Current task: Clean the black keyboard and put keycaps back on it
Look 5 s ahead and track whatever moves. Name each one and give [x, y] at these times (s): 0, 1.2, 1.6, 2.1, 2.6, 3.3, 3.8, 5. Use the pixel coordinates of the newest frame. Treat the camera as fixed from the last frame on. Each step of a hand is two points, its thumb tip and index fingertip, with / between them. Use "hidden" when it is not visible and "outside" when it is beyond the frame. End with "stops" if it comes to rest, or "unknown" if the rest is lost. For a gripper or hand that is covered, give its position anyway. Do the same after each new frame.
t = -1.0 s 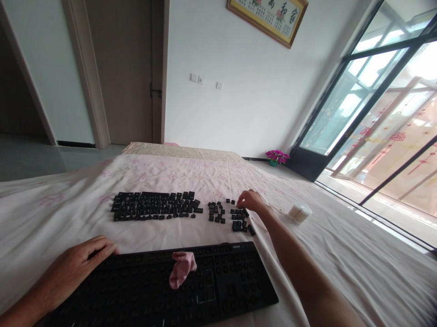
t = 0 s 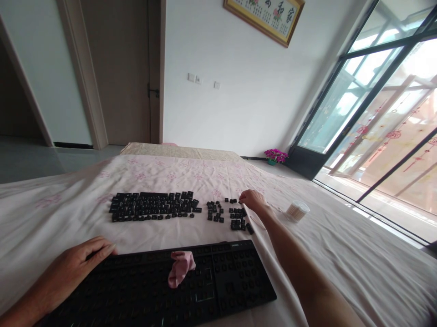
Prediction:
right hand: [242, 202]/[240, 201] [230, 204]/[228, 203] [234, 207]/[234, 206] [232, 204]/[231, 203] [241, 209]/[240, 208] [243, 203]/[246, 205] [245, 204]/[247, 204] [233, 207]/[232, 206]

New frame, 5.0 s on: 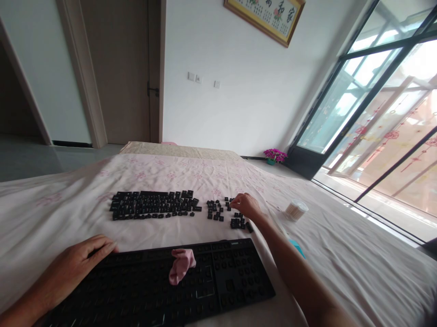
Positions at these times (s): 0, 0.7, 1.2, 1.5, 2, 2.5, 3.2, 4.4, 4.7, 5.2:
right hand: [232, 205]/[232, 205] [235, 207]/[233, 207] [241, 212]/[240, 210] [239, 208]/[238, 206] [234, 219]/[232, 217] [232, 211]/[231, 211] [236, 212]/[233, 212] [241, 213]/[240, 211] [240, 211]/[238, 211] [238, 224]/[237, 223]

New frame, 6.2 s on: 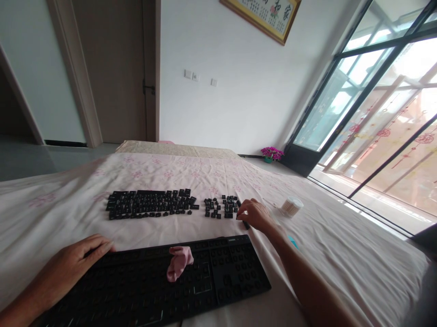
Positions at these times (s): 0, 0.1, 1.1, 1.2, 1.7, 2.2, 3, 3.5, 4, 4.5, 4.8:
black keyboard base: [169, 280] [169, 280] [169, 280] [169, 280] [171, 275] [162, 253] [159, 259] [165, 256] stops
small pink cloth: [179, 263] [179, 263] [179, 263] [179, 263] [179, 263] [179, 263] [179, 263] [149, 245] [190, 232] [160, 259] [173, 242]
long black keycap: [246, 224] [246, 224] [242, 214] stops
left hand: [113, 245]/[110, 255] [113, 245]/[110, 255] [114, 245]/[112, 254] [114, 245]/[111, 256] [88, 265]/[102, 240] [82, 246]/[96, 227] [78, 249]/[93, 230] [77, 249]/[91, 231] [78, 250]/[93, 231] [79, 251]/[94, 233] [80, 251]/[96, 234]
right hand: [240, 217]/[238, 217] [239, 215]/[237, 215] [243, 209]/[243, 210] [243, 208]/[244, 211] [243, 247]/[243, 230] [229, 224]/[229, 213] [222, 231]/[222, 214] [152, 245]/[142, 250] [192, 233]/[190, 240] [166, 258]/[157, 271] [175, 241]/[169, 248]

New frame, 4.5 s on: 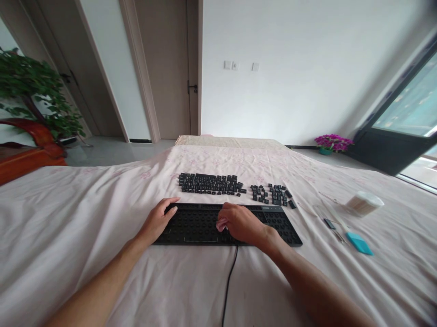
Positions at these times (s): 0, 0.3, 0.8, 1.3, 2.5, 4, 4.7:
small pink cloth: [222, 224] [230, 214] [229, 230] [211, 230] [207, 224] [197, 211] [212, 218]
left hand: [175, 207]/[179, 199] [176, 207]/[181, 200] [177, 208]/[182, 203] [208, 232]/[205, 205] [206, 226]/[205, 225] [193, 215]/[193, 213] [204, 220]/[205, 218]
right hand: [228, 223]/[223, 230] [235, 212]/[230, 217] [233, 229]/[232, 235] [207, 221]/[217, 228] [206, 225]/[204, 223] [226, 212]/[221, 208] [226, 213]/[220, 208]

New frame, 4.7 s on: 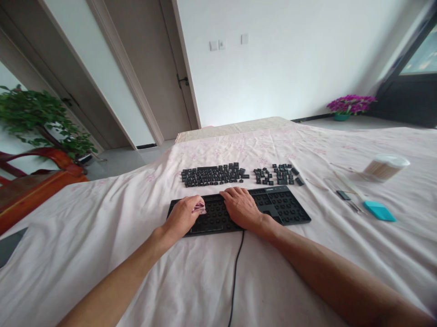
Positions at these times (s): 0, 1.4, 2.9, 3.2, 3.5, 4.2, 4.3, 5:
small pink cloth: [200, 208] [193, 218] [191, 201] [181, 204] [184, 202] [194, 196] [199, 196] [225, 191]
left hand: [205, 210]/[206, 209] [198, 220]/[199, 218] [197, 204]/[196, 202] [183, 208]/[185, 208] unknown
right hand: [227, 201]/[222, 197] [227, 201]/[221, 195] [227, 200]/[222, 197] [228, 200]/[221, 196] [227, 201]/[221, 196] [221, 202]/[219, 192] [215, 205]/[215, 192] [225, 190]/[223, 190]

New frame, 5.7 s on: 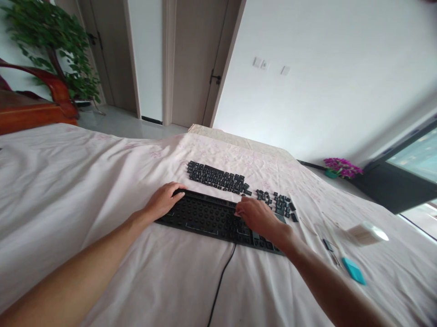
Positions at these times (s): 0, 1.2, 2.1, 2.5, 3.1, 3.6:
small pink cloth: [238, 212] [203, 216] [232, 232] [258, 221] [283, 235] [297, 246]
right hand: [241, 211]/[239, 215] [207, 214]/[205, 217] [232, 228]/[232, 234] [261, 218]/[260, 221] [281, 233]/[282, 236] [294, 244]/[294, 250]

